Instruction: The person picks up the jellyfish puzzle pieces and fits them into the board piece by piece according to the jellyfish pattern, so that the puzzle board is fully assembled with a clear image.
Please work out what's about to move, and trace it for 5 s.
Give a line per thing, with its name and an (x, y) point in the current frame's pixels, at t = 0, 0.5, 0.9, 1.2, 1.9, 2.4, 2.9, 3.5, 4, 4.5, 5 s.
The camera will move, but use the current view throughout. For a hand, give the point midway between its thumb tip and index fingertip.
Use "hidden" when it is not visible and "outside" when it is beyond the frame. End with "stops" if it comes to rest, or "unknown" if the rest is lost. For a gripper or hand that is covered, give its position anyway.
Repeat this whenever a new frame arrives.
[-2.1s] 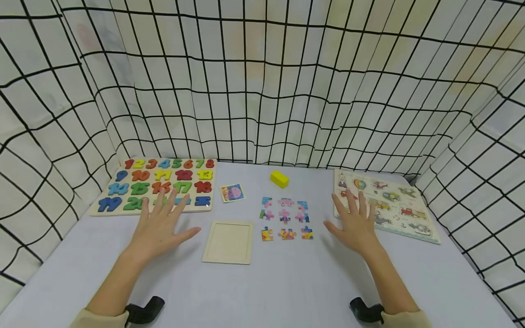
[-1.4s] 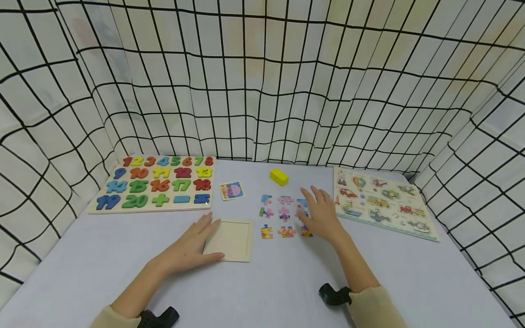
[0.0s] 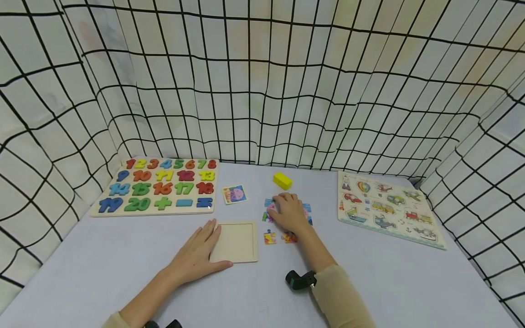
blue and pink corner puzzle piece: (269, 202) (269, 202) (270, 201) (270, 201) (260, 203) (245, 212) (228, 223) (222, 227) stops
right hand: (261, 203) (261, 203) (261, 202) (262, 201) (254, 200) (240, 209) (223, 218) (217, 222) stops

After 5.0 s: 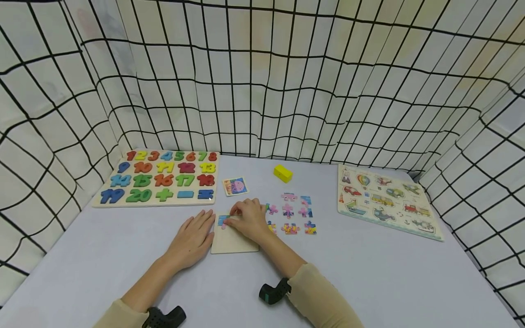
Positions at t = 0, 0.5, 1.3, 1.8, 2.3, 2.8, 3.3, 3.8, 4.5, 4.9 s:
pink puzzle piece with eyes: (289, 197) (289, 197) (289, 197) (289, 197) (289, 197) (289, 197) (289, 196) (288, 197) (278, 196) (265, 200)
right hand: (218, 218) (219, 215) (235, 202) (259, 194) (280, 192) (281, 196) (282, 195) (283, 194) (272, 192) (261, 196)

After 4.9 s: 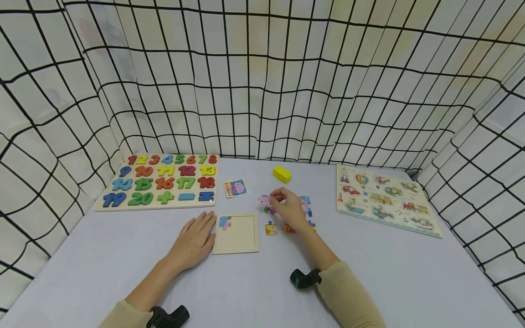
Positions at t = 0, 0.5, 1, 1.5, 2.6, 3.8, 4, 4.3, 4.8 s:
pink puzzle piece with eyes: (265, 200) (248, 208) (236, 216) (235, 220) stops
right hand: (260, 196) (243, 204) (233, 212) (232, 215) (228, 219) (228, 219) (229, 218) (232, 215) (255, 198)

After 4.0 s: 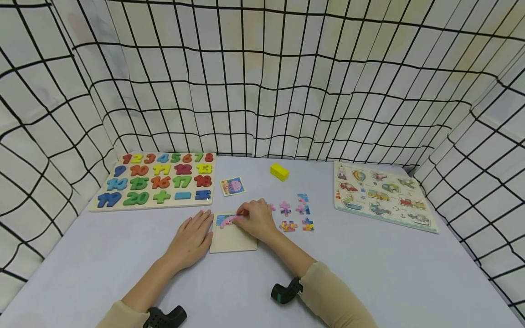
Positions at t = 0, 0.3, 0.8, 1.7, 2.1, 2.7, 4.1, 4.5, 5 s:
blue corner puzzle piece with pink patch: (303, 197) (303, 197) (303, 197) (303, 197) (303, 197) (304, 198) (305, 199) (304, 192) (292, 191)
right hand: (226, 217) (229, 213) (253, 196) (295, 186) (295, 193) (294, 197) (294, 195) (294, 189) (283, 188)

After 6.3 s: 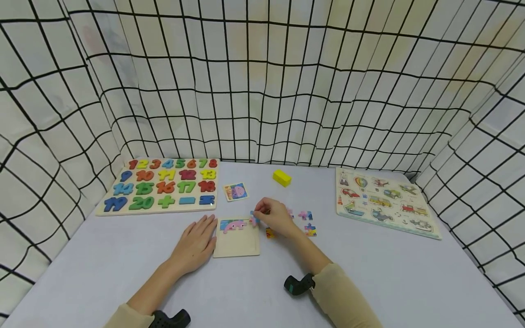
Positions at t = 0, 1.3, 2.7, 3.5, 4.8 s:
right hand: (245, 212) (239, 220) (243, 214) (259, 211) (263, 212)

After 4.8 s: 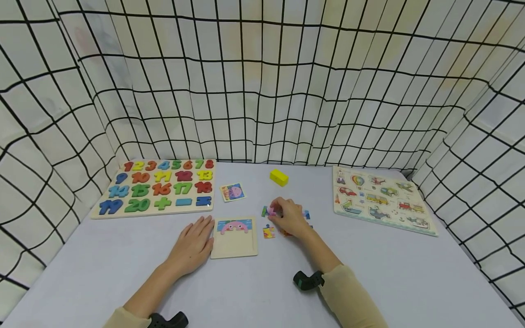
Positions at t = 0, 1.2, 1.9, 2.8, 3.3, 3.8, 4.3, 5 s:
green and pink puzzle piece: (268, 211) (262, 208) (242, 216) (224, 231) stops
right hand: (260, 212) (252, 206) (233, 213) (215, 228) stops

